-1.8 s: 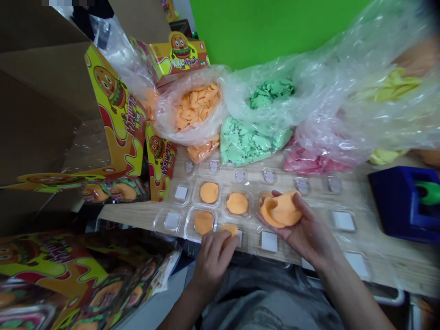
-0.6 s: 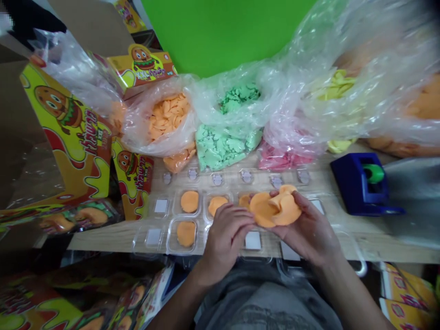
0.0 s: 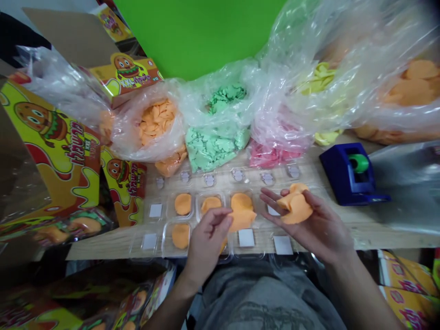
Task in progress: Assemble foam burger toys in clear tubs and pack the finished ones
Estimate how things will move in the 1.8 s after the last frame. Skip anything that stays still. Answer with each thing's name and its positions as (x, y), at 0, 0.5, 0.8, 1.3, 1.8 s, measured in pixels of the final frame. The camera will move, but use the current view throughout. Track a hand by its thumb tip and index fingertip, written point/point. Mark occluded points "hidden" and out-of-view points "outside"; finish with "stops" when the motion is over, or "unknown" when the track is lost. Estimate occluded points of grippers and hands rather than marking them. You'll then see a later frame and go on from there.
first stack of orange foam discs: (295, 204) (297, 202) (286, 206) (315, 193) (335, 196)
orange foam disc: (242, 218) (247, 239) (251, 243) stops
orange foam disc: hidden hidden hidden (291, 213) (282, 207)
left hand: (231, 221)/(234, 216) (253, 274)/(251, 257) (259, 225)/(261, 217) (286, 209)/(285, 200) (277, 201)/(282, 199)
right hand: (305, 190)/(290, 194) (306, 189)/(292, 191) (299, 198)/(283, 187) (323, 191)/(317, 190) (335, 198)/(338, 183)

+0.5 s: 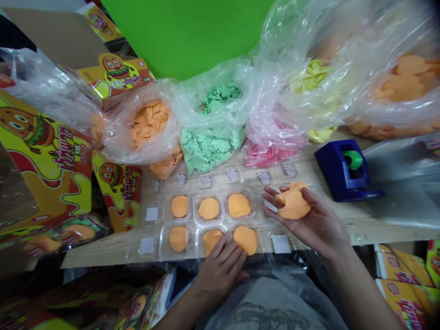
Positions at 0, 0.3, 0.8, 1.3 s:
first stack of orange foam discs: (293, 202) (282, 207) (310, 192) (330, 194)
orange foam disc: hidden hidden (287, 212) (279, 206)
left hand: (252, 276)/(250, 258) (256, 227)/(257, 218) (282, 208)/(281, 199) (274, 201)/(279, 198)
right hand: (302, 188)/(288, 190) (295, 198)/(279, 187) (319, 190)/(312, 189) (331, 196)/(334, 181)

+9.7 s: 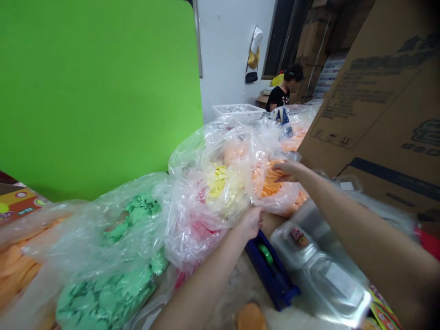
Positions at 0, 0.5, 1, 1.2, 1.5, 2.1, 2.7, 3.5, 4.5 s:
second stack of orange foam discs: (276, 171) (267, 274) (304, 327) outside outside outside outside outside outside
left hand: (266, 204)/(268, 204) (245, 292)/(250, 280) outside outside outside outside outside outside unknown
right hand: (269, 167)/(269, 167) (273, 269)/(265, 240) (307, 317)/(300, 291) outside/(346, 303) outside/(351, 318) outside outside outside outside

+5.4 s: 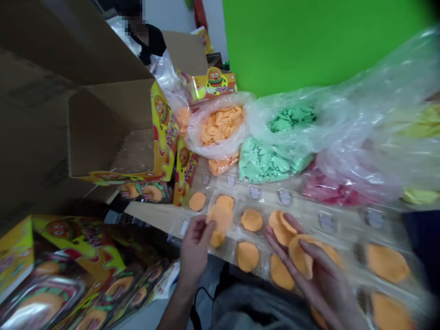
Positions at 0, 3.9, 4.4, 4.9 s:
orange foam disc: (219, 218) hidden hidden (190, 225)
left hand: (211, 224)/(210, 221) (313, 197)/(307, 196) outside (362, 229)/(357, 229)
right hand: (303, 240)/(293, 217) outside outside outside

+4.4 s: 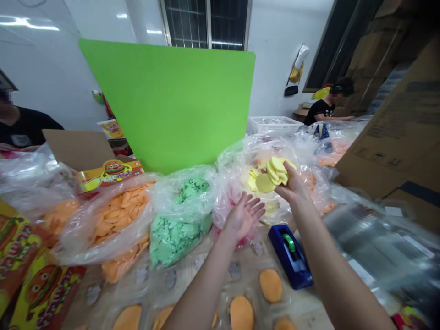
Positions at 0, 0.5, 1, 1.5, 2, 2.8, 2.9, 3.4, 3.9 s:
stack of yellow foam discs: (274, 174) (288, 244) (290, 268) (262, 303) (260, 301) (214, 321) (219, 315) (208, 316) (209, 312)
yellow foam disc: hidden (240, 289) (247, 311) (238, 314) stops
yellow foam disc: hidden hidden hidden (218, 288) (208, 310) (195, 309) (195, 309) hidden hidden
yellow foam disc: hidden hidden hidden hidden hidden (169, 320) (158, 310) outside outside
left hand: (246, 192)/(255, 197) (237, 275)/(238, 275) (241, 306)/(244, 297) (205, 282)/(205, 275) (202, 306)/(207, 295) outside/(148, 320) outside/(157, 315) outside outside
right hand: (282, 162)/(271, 161) (293, 235)/(288, 226) (293, 258)/(290, 252) (263, 292)/(256, 283) (259, 292)/(253, 282) (216, 299)/(208, 297) (221, 293)/(215, 289) (213, 295)/(206, 290) (208, 294)/(202, 291)

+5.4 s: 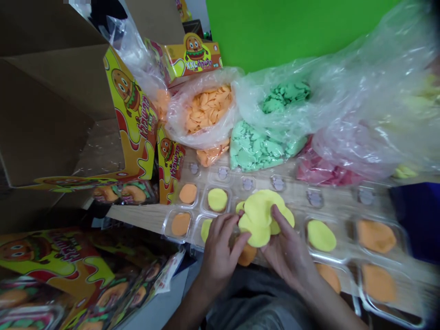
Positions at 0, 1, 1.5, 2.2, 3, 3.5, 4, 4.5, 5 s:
stack of yellow foam discs: (264, 216) (279, 207) (281, 209) (278, 209) (264, 216) (297, 216) (276, 223) (275, 226) (263, 228)
yellow foam disc: hidden (211, 222) (185, 192) stops
yellow foam disc: hidden hidden hidden hidden hidden hidden hidden (176, 216) (180, 225)
left hand: (243, 236)/(242, 220) (190, 208)/(191, 200) (186, 199)/(188, 186) (192, 197)/(192, 194) (239, 217)/(240, 201) (249, 267)/(255, 264) (248, 239)/(246, 215) (177, 227)/(177, 219) (211, 229)/(215, 215)
right hand: (271, 206)/(256, 199) (285, 201)/(277, 192) (287, 203)/(277, 194) (284, 202)/(276, 194) (273, 210)/(259, 204) (307, 207)/(290, 202) (293, 213)/(269, 206) (285, 211)/(271, 206) (284, 210)/(261, 210)

